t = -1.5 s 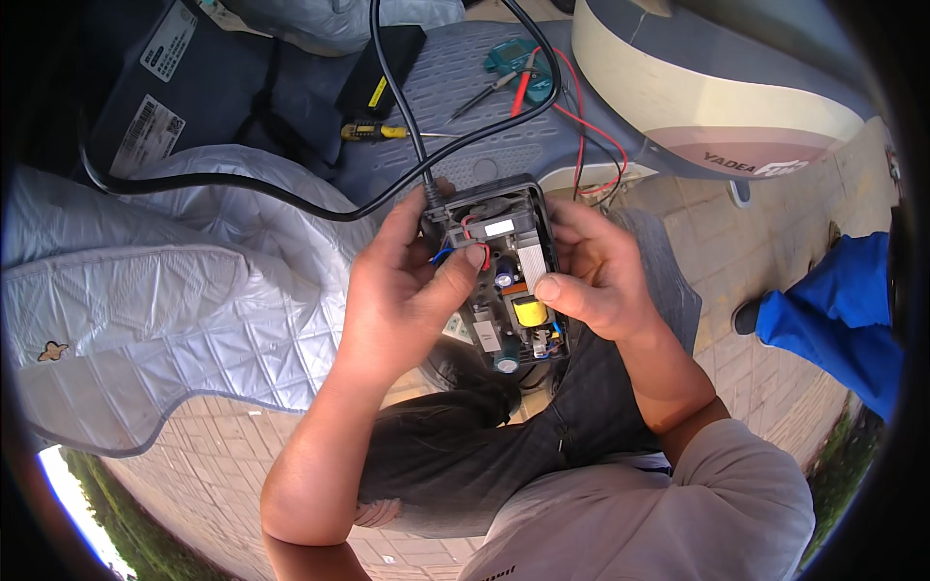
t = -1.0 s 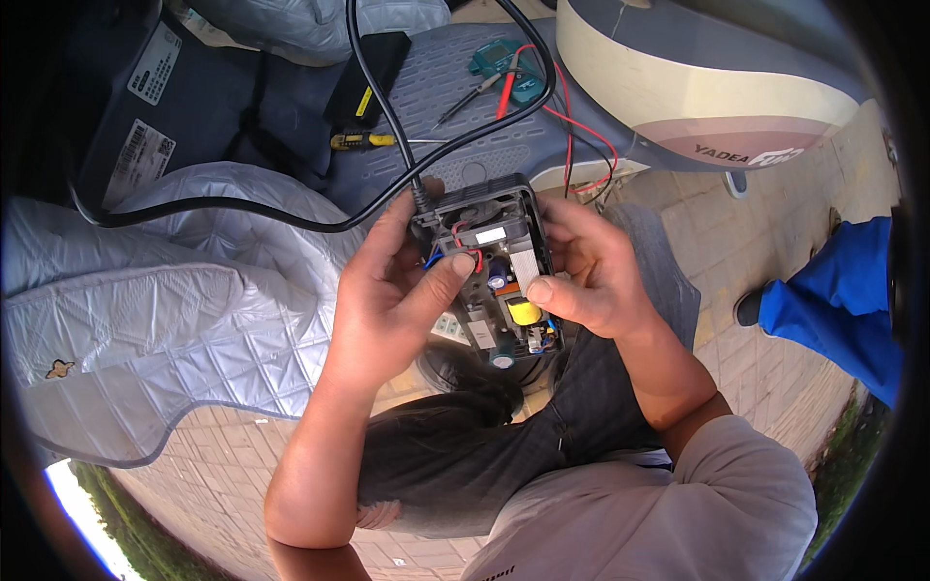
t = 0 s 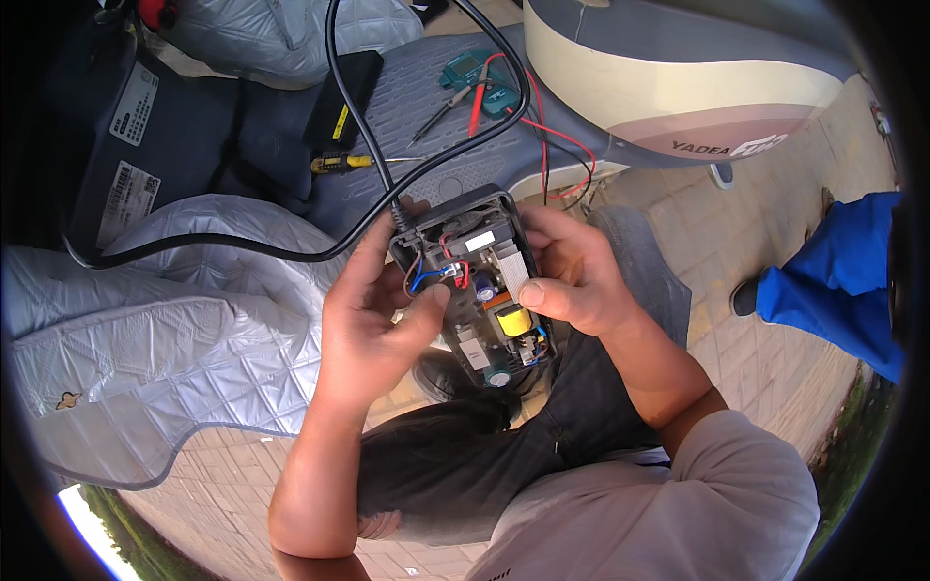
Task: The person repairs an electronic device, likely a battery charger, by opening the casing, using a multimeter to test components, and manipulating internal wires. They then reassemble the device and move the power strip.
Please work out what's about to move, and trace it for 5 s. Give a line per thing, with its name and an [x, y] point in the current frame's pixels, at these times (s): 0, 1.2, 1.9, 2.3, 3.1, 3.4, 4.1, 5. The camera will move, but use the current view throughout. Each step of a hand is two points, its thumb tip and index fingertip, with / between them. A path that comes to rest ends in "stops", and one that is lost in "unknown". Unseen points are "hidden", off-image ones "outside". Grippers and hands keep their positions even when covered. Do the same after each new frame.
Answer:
left hand: [441, 291]/[401, 199] [423, 285]/[399, 206] [406, 293]/[400, 207] [421, 276]/[408, 203] [433, 277]/[400, 207] [431, 273]/[399, 206] [415, 273]/[394, 209] [464, 331]/[387, 203]
right hand: [524, 295]/[486, 214] [521, 268]/[484, 212] [507, 273]/[472, 224] [504, 267]/[472, 222] [500, 256]/[468, 227] [496, 255]/[468, 229] [491, 252]/[464, 223] [503, 259]/[478, 208]

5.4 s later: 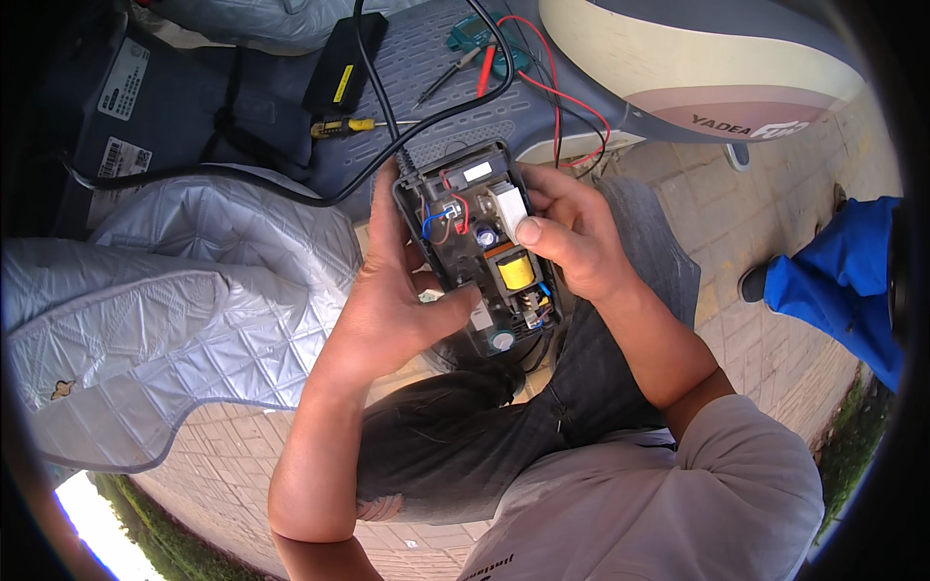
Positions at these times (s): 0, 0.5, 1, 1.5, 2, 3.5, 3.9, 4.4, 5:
left hand: [472, 302]/[392, 165] [472, 295]/[388, 168] [469, 298]/[394, 188] [433, 246]/[376, 166] [438, 244]/[382, 169] [444, 248]/[463, 202] [433, 245]/[449, 220] [426, 256]/[427, 238] [429, 250]/[426, 233]
right hand: [518, 225]/[490, 171] [519, 215]/[491, 167] [515, 212]/[485, 162] [499, 230]/[479, 180] [495, 244]/[477, 178] [492, 233]/[487, 175] [483, 239]/[480, 187] [477, 247]/[472, 197] [481, 248]/[476, 191]

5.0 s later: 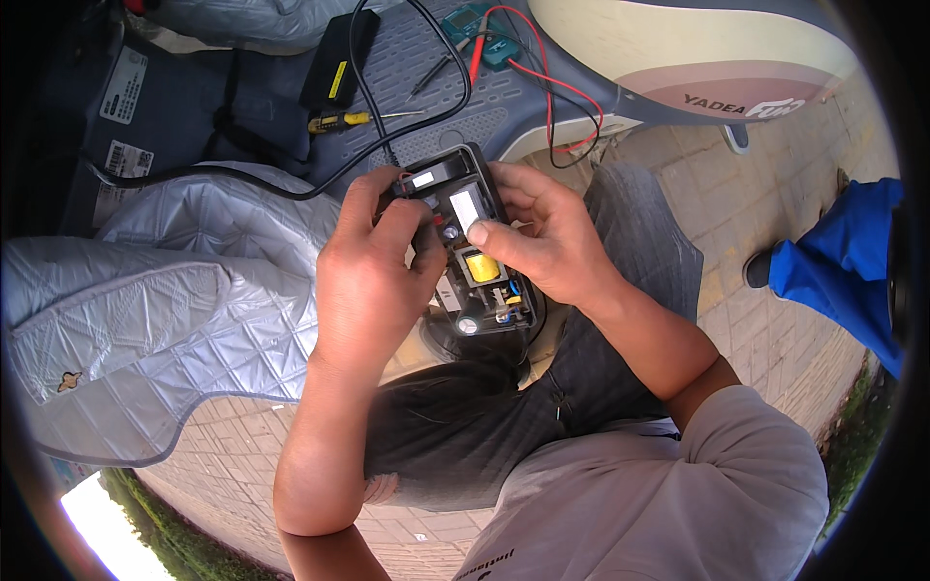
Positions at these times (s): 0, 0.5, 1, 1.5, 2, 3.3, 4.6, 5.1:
open black battery charger with circuit board: [464, 243] [466, 242] [464, 243] [465, 236] [462, 232] [405, 105] stops
black power plug with cord: hidden hidden hidden hidden hidden [401, 345] [428, 304] [428, 303]
left hand: [422, 237]/[419, 220] [422, 233]/[417, 216] [417, 225]/[402, 205] [413, 221]/[387, 173] [439, 204]/[382, 158] [390, 359]/[401, 352] [434, 308]/[423, 304] [434, 306]/[421, 306]
right hand: [472, 233]/[468, 177] [472, 239]/[469, 180] [469, 241]/[466, 181] [483, 205]/[470, 167] [481, 203]/[468, 162] outside unknown

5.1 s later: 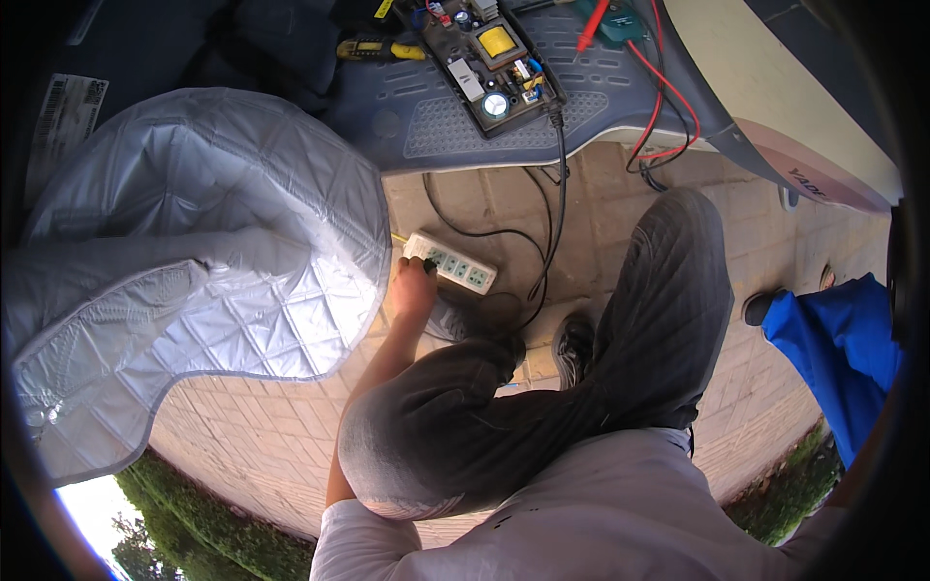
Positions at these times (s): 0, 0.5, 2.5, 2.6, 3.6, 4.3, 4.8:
open black battery charger with circuit board: [482, 55] [482, 55] [482, 55] [482, 55] [488, 52] [498, 107] [497, 116]
left hand: [435, 270]/[420, 267] [435, 262]/[430, 262] [425, 65]/[431, 66] [414, 73]/[420, 73] [424, 57]/[449, 58] [395, 93]/[492, 73] [396, 93]/[491, 79]

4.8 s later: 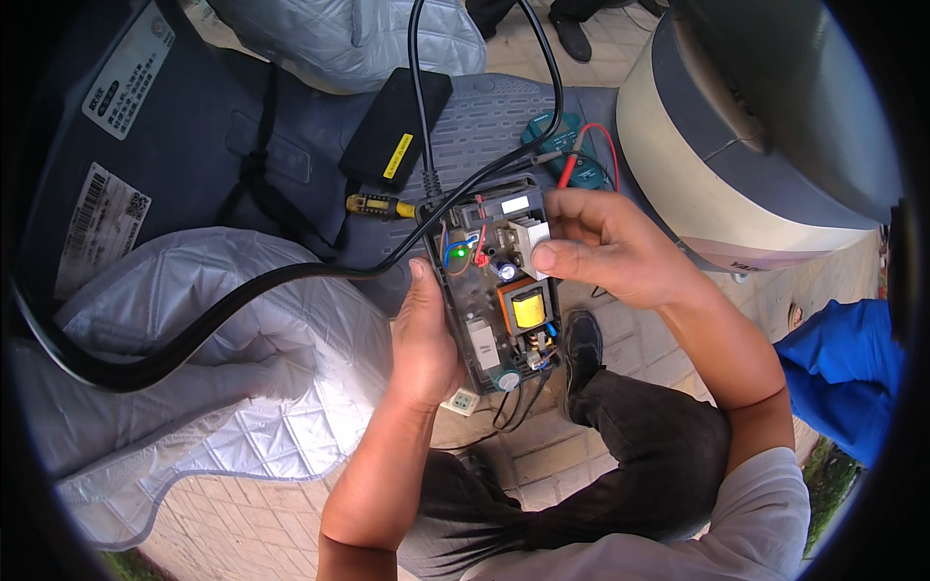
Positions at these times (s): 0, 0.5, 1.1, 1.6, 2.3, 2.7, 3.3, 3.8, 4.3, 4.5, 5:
open black battery charger with circuit board: [494, 285] [499, 283] [500, 278] [493, 281] [471, 232] [470, 226] [471, 237] [470, 244] [483, 203] stops
red multimeter probe: [570, 167] [570, 167] [570, 167] [570, 167] [570, 167] [570, 167] [577, 186] [605, 220] [629, 204] [614, 242] [549, 351]
black multimeter probe: [543, 157] [543, 157] [543, 157] [543, 157] [543, 157] [543, 157] [565, 175] [593, 201] [616, 179] [612, 214] [540, 280]
teal multimeter: [565, 150] [565, 150] [565, 150] [565, 150] [565, 150] [565, 150] [571, 156] [581, 160] stops
left hand: [409, 258]/[482, 242] [415, 254]/[488, 236] [438, 287]/[480, 231] [419, 262]/[474, 234] [406, 224]/[432, 208] [405, 221]/[422, 198] [440, 234]/[423, 210] [510, 305]/[411, 229] [475, 301]/[402, 220] [467, 295]/[413, 218] [519, 336]/[539, 297]
right hand: [532, 260]/[511, 234] [536, 262]/[523, 236] [533, 248]/[523, 229] [513, 244]/[507, 227] [500, 191]/[499, 189] [583, 166]/[569, 135] [596, 186]/[602, 182] [632, 232]/[638, 227] [658, 223]/[665, 226] [643, 265]/[650, 257] [567, 366]/[565, 340]

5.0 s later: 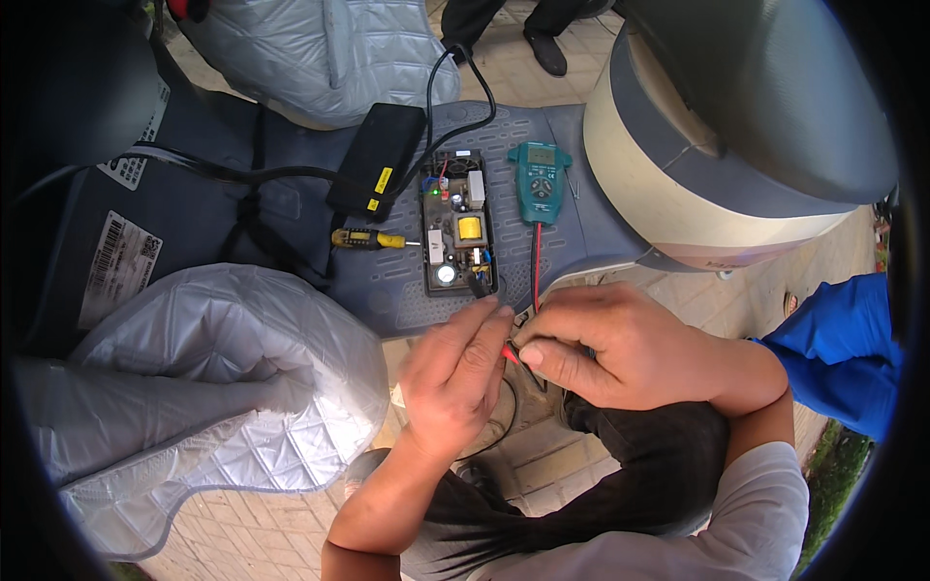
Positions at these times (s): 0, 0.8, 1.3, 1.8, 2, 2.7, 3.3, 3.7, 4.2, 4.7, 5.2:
red multimeter probe: [510, 354] [451, 298] [418, 267] [391, 186] [399, 165] [416, 157] [422, 153] [421, 157] [416, 156] [420, 153] [409, 157]
black multimeter probe: [484, 293] [539, 210] [588, 179] [555, 153] [564, 159] [573, 169] [502, 169] [485, 160] [439, 155] [452, 157] [436, 173]
left hand: [496, 345]/[508, 309] [445, 277]/[443, 243] [417, 251]/[407, 237] [395, 180]/[400, 173] [416, 167]/[416, 162] [429, 165]/[426, 157] [438, 171]/[433, 160] [439, 169]/[435, 162] [425, 170]/[422, 160] [436, 166]/[434, 158] [422, 178]/[427, 162]
right hand: [535, 369]/[531, 345] [554, 245]/[561, 227] [627, 205]/[633, 188] [553, 163]/[536, 154] [560, 159]/[545, 156] [545, 182]/[537, 174] [480, 182]/[483, 173] [468, 170]/[477, 165] [432, 175]/[452, 170] [445, 175]/[457, 173] [444, 192]/[446, 189]

